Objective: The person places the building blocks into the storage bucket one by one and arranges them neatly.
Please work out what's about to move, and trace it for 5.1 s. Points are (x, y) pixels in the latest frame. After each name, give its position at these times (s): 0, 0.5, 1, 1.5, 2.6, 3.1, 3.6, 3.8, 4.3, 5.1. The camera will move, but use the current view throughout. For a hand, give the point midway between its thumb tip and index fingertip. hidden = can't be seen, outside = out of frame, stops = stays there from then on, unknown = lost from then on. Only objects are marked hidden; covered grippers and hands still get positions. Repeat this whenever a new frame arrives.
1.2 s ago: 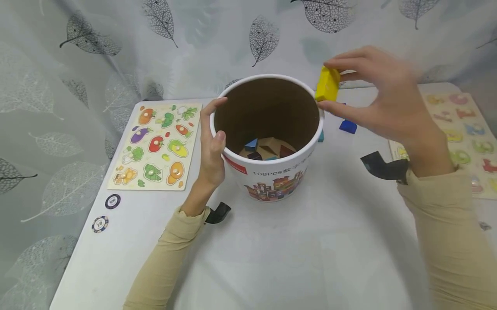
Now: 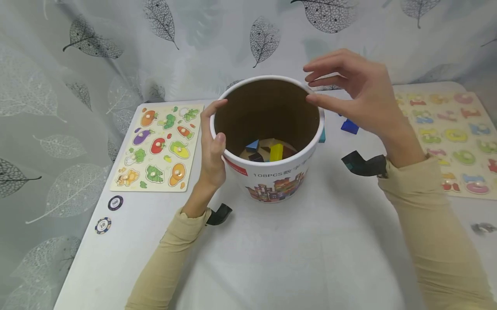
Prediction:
long teal block: (323, 136) (323, 136) (327, 120) (332, 102) (283, 104) (261, 156) stops
dark blue block: (350, 127) (350, 127) (350, 127) (350, 127) (350, 127) (350, 127) (350, 127) (350, 127) (344, 134) (344, 138)
right hand: (312, 87) (319, 122) (316, 131) (332, 105) (289, 109) (315, 93) (353, 106) (356, 120) (345, 134) (344, 138)

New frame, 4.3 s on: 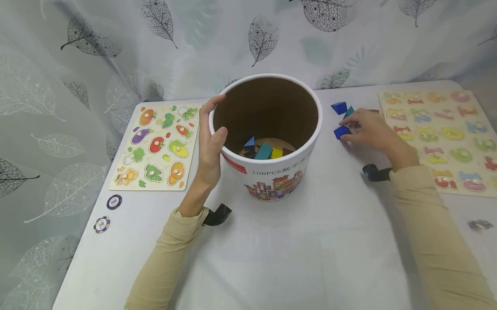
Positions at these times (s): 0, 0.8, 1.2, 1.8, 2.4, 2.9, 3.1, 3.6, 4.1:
dark blue block: (342, 133) (342, 136) (331, 82) (279, 108) (273, 155) stops
teal triangular block: (349, 113) (349, 113) (349, 113) (349, 113) (349, 113) (350, 115) (348, 115) (344, 87) (283, 100)
right hand: (344, 133) (343, 137) (331, 92) (292, 101) (341, 78) (348, 111) (348, 112) (346, 83) (289, 100)

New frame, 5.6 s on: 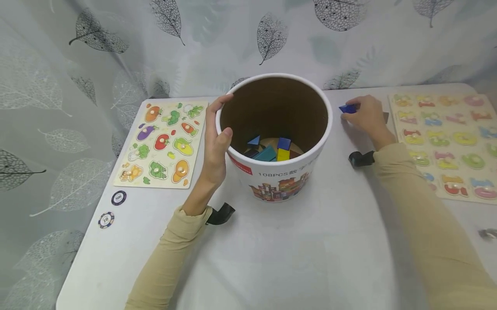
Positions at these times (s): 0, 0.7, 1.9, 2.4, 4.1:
dark blue block: (349, 108) (341, 61) hidden hidden hidden
right hand: (348, 107) (340, 64) (339, 70) (385, 108) unknown

